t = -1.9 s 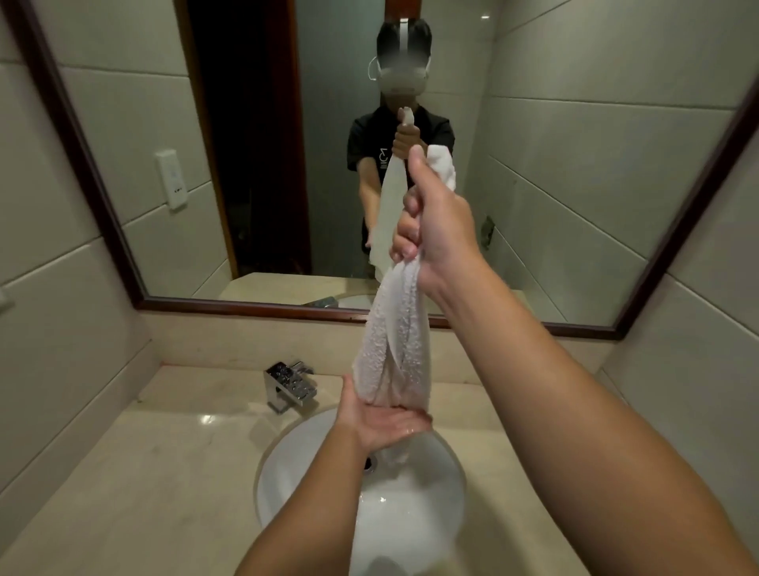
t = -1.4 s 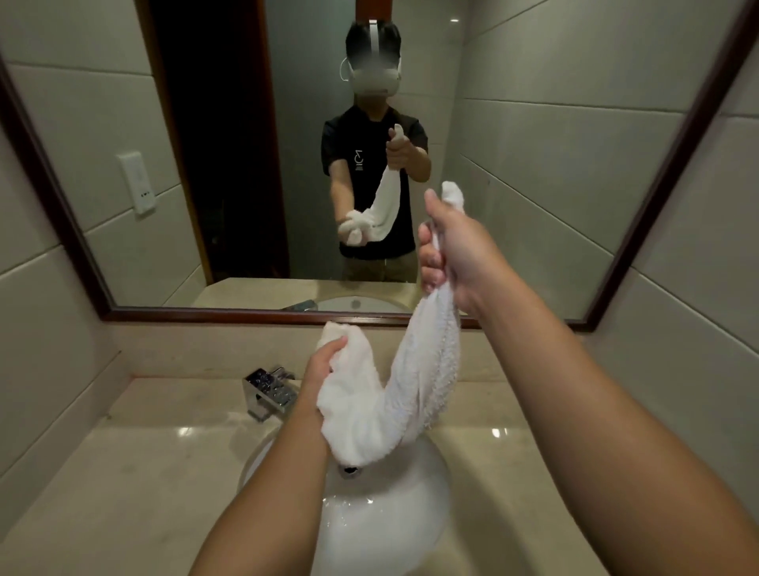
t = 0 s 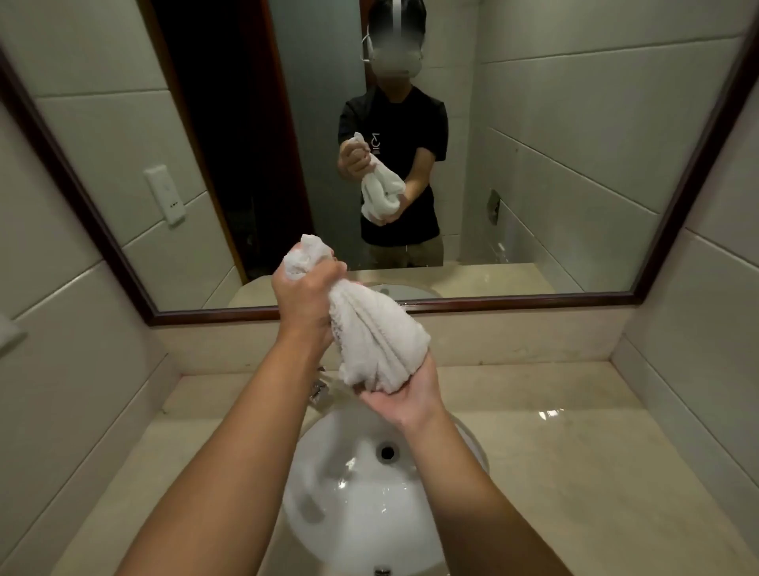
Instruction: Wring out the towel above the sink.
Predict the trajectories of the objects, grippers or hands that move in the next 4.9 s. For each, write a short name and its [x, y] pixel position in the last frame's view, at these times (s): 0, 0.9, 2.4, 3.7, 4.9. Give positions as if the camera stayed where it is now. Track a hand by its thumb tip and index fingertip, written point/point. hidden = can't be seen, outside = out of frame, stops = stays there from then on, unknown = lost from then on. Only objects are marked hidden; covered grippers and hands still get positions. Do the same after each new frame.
white towel: [368, 327] [376, 353] [396, 357] [354, 348] [387, 371]
left hand: [341, 271]/[328, 266] [361, 332]/[367, 325] [374, 339]/[382, 308] [364, 389]/[377, 367] [370, 363]/[378, 336]
right hand: [403, 330]/[368, 326] [401, 350]/[379, 341] [439, 334]/[378, 353] [351, 320]/[373, 310] [404, 339]/[374, 361]

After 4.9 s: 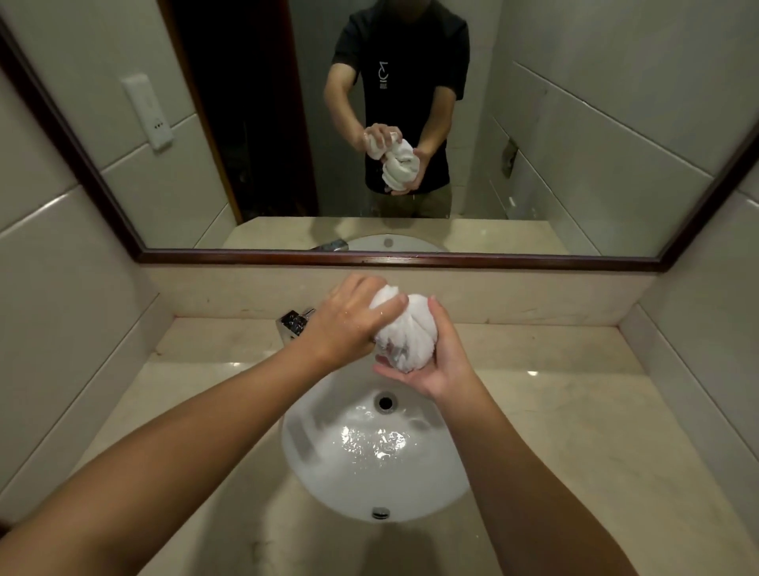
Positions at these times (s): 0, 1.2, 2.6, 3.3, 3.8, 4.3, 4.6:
white towel: [404, 329] [379, 310] [410, 324] [428, 310] [396, 288] [394, 296] [394, 309]
left hand: [386, 319]/[398, 291] [384, 351]/[394, 328] [380, 310]/[395, 301] [409, 327]/[407, 257] [404, 333]/[398, 314] [404, 342]/[408, 318] [389, 363]/[406, 322]
right hand: [426, 296]/[389, 317] [367, 271]/[386, 271] [433, 285]/[404, 303] [441, 286]/[444, 278] [392, 250]/[411, 248] [387, 260]/[401, 260] [393, 273]/[400, 269]

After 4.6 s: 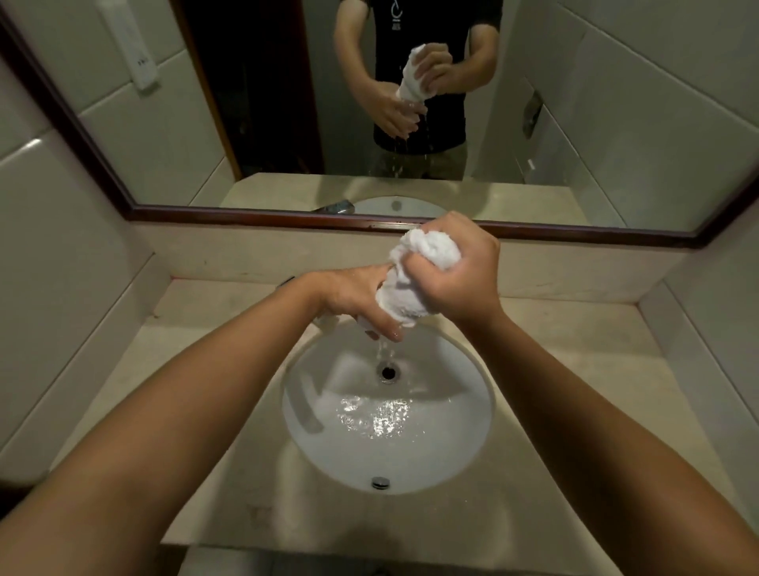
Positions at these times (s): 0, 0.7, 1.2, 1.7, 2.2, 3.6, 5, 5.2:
white towel: [406, 285] [416, 304] [419, 316] [421, 282] [405, 269] [430, 333] [421, 288] [405, 276]
left hand: [397, 344]/[418, 298] [384, 279]/[402, 259] [381, 316]/[419, 252] [398, 310]/[402, 265] [386, 316]/[399, 289] [407, 301]/[419, 296] [408, 318]/[405, 286] [402, 317]/[404, 287]
right hand: [407, 245]/[415, 241] [453, 271]/[405, 298] [433, 294]/[424, 295] [443, 252]/[447, 265] [417, 217]/[422, 234] [461, 285]/[414, 312] [437, 242]/[459, 260] [411, 224]/[433, 236]

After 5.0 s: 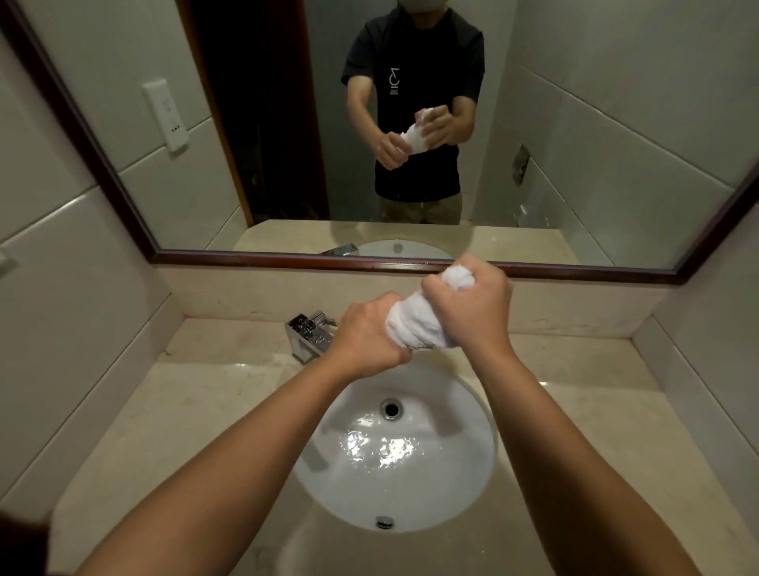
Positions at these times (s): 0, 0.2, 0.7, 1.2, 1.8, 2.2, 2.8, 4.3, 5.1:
white towel: [419, 319] [405, 309] [400, 313] [406, 341] [413, 344] [425, 357] [428, 325] [413, 307] [420, 334]
left hand: [408, 348]/[405, 319] [402, 347]/[404, 319] [415, 346]/[414, 313] [404, 393]/[429, 367] [376, 346]/[385, 309] [390, 360]/[424, 310] [410, 352]/[414, 288] [403, 356]/[422, 298] [384, 301]/[401, 293]
right hand: [431, 278]/[451, 294] [409, 264]/[427, 274] [390, 273]/[407, 271] [395, 301]/[396, 278] [442, 313]/[413, 342] [429, 331]/[427, 332] [445, 300]/[450, 300] [425, 267]/[424, 263] [466, 299]/[418, 333]

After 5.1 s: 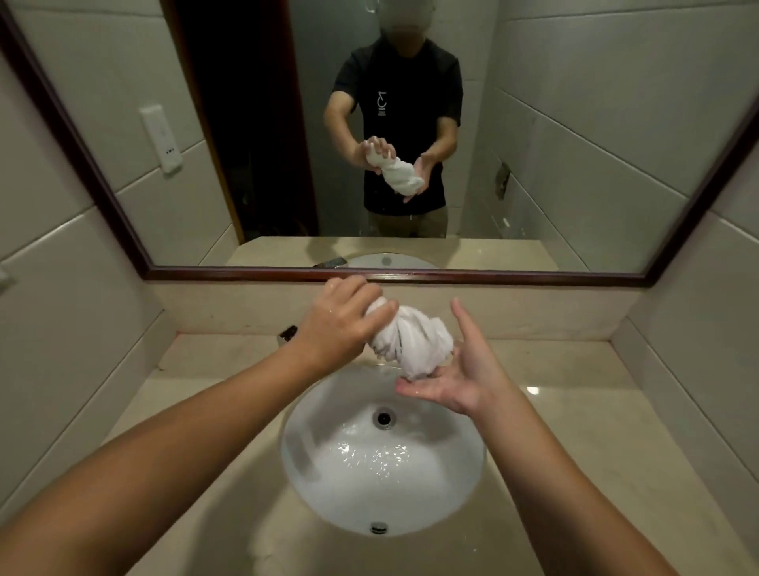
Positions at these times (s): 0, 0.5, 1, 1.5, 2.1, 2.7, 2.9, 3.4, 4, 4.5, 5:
white towel: [406, 335] [415, 337] [422, 315] [406, 298] [388, 315] [396, 322] [397, 333] [406, 323] [417, 345] [422, 335] [409, 306]
left hand: [371, 305]/[387, 297] [385, 311]/[403, 296] [386, 330]/[405, 259] [395, 335]/[396, 305] [411, 350]/[403, 334] [408, 364]/[403, 306] [385, 383]/[413, 367] [368, 332]/[378, 300] [380, 362]/[401, 316] [400, 350]/[409, 309] [393, 353]/[397, 328]
right hand: [446, 301]/[404, 335] [434, 322]/[418, 318] [445, 285]/[454, 288] [425, 255]/[438, 264] [361, 268]/[376, 268] [393, 277]/[401, 276] [397, 288]/[398, 283] [448, 312]/[431, 336] [430, 325]/[437, 322] [438, 311]/[434, 300] [422, 267]/[416, 266]

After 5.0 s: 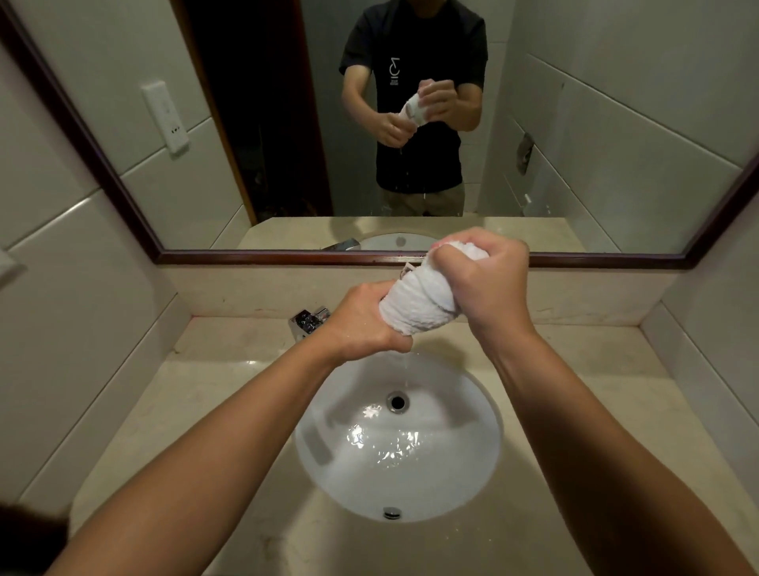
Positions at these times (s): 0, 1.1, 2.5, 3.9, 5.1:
white towel: [422, 296] [395, 297] [453, 381] [667, 338] [700, 435]
left hand: [405, 345]/[408, 318] [407, 344]/[416, 322] [439, 405]/[449, 391] [591, 345]/[582, 302] [661, 376]/[639, 340]
right hand: [436, 254]/[430, 252] [376, 241]/[386, 252] [481, 334]/[477, 331] [734, 335]/[729, 318] [733, 378]/[741, 379]

